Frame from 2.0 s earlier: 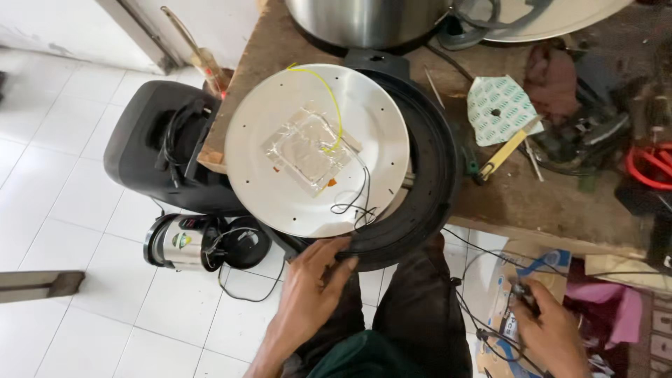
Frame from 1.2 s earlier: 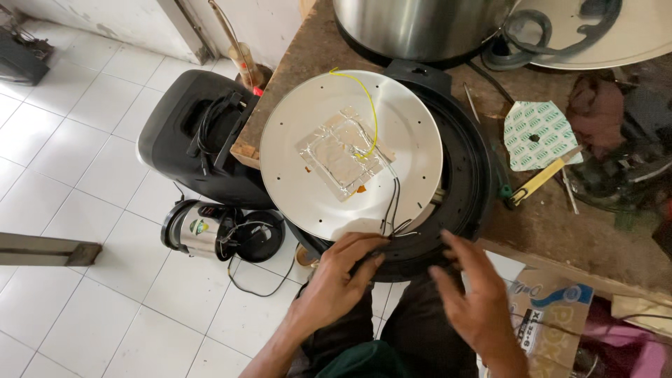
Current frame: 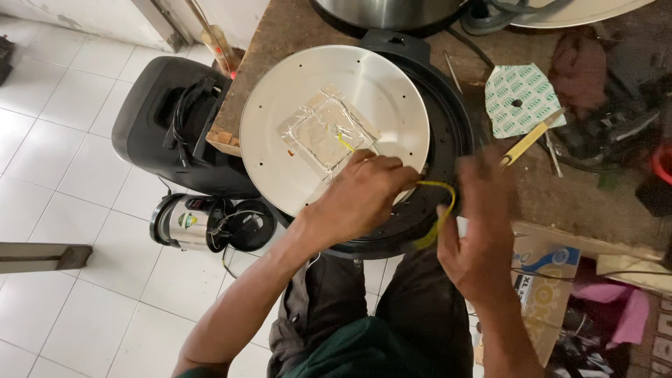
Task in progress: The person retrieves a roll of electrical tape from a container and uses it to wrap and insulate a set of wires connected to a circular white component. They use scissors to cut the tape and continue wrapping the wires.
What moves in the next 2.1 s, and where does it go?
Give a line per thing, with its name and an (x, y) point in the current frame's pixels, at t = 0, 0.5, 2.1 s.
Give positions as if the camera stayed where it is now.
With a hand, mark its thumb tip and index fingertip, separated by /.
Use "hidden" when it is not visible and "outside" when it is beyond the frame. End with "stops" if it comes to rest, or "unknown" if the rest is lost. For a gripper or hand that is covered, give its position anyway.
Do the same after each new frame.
round white metal plate: (335, 133) (335, 133) (281, 113)
yellow wire: (425, 183) (408, 205) (363, 169)
left hand: (399, 183)/(415, 186) (381, 198)/(393, 182) (202, 146)/(192, 147)
right hand: (442, 202)/(465, 157) (430, 227)/(425, 219) (420, 185)/(420, 174)

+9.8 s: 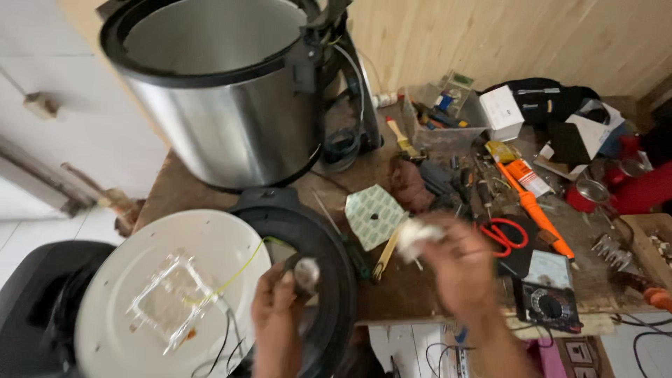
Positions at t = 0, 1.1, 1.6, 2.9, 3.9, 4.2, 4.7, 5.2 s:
roll of black electrical tape: (301, 275) (294, 303) (289, 317) (277, 334) (287, 328) (280, 335) (298, 323) (276, 347)
left hand: (291, 278)/(288, 265) (288, 322)/(286, 284) (276, 332)/(276, 304) (261, 338)/(262, 310) (246, 338)/(259, 327) (254, 343)/(254, 345) outside (247, 348)/(256, 347)
right hand: (420, 243)/(426, 219) (309, 326)/(311, 298) (355, 325)/(361, 335) (294, 340)/(296, 311) (297, 338)/(301, 332) (289, 350)/(297, 339) (306, 335)/(312, 330) (288, 361)/(291, 347)

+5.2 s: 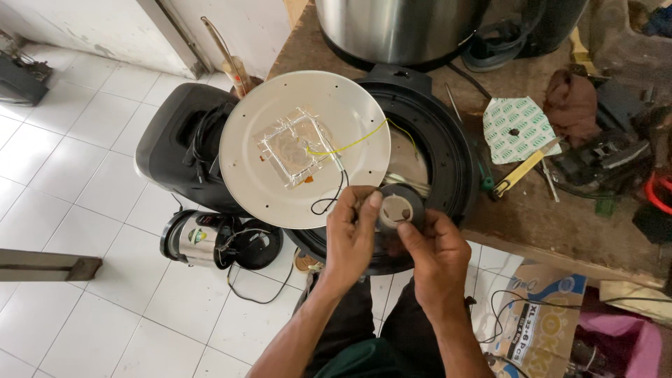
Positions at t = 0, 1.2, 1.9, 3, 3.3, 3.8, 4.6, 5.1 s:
left hand: (376, 197)/(378, 202) (389, 218)/(373, 229) (377, 215)/(368, 201) (380, 220)/(366, 205) (372, 215)/(370, 196) (377, 216)/(386, 217) (381, 224)/(383, 234) (390, 234)/(391, 232)
right hand: (404, 226)/(406, 217) (410, 223)/(415, 207) (414, 216)/(413, 206) (413, 224)/(417, 205) (396, 232)/(396, 214) (405, 220)/(412, 200) (413, 212)/(410, 205) (413, 216)/(417, 198)

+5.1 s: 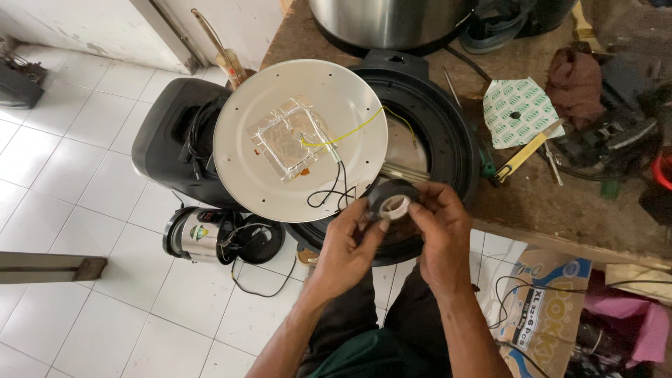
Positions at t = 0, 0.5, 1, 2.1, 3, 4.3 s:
roll of black electrical tape: (393, 202) (394, 200) (384, 201) (375, 208) (376, 202) (398, 215)
left hand: (387, 223)/(388, 221) (391, 221)/(392, 217) (370, 206)/(371, 180) (344, 196)/(366, 177) (379, 222)/(367, 173) (383, 233)/(385, 218)
right hand: (411, 204)/(414, 186) (412, 205)/(416, 184) (391, 216)/(396, 199) (379, 233)/(374, 200) (376, 230)/(380, 213) (401, 224)/(395, 192)

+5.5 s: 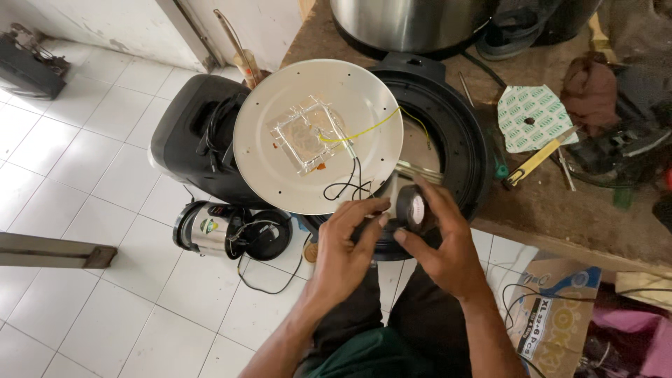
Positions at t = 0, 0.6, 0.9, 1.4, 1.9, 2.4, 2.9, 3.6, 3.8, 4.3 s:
roll of black electrical tape: (411, 208) (407, 217) (407, 217) (399, 222) (408, 218) (406, 219) (409, 225) (418, 220) stops
thin black wires: (350, 184) (357, 182) (357, 181) (356, 177) (355, 179) (356, 178) (360, 166) (359, 170) (359, 171) (368, 166)
left hand: (386, 215)/(391, 202) (371, 221)/(378, 217) (377, 219)/(376, 219) (369, 219)/(372, 217) (382, 223)/(391, 216) (380, 212)/(381, 213) (377, 208)/(382, 204) (396, 211)/(398, 207) (391, 210)/(398, 209) (391, 197)/(393, 200)
right hand: (395, 230)/(418, 171) (391, 238)/(403, 178) (392, 240)/(402, 183) (388, 247)/(394, 192) (395, 243)/(402, 193) (393, 245)/(399, 194) (403, 257)/(401, 201) (413, 248)/(413, 194) (411, 250)/(411, 194) (417, 251)/(415, 191)

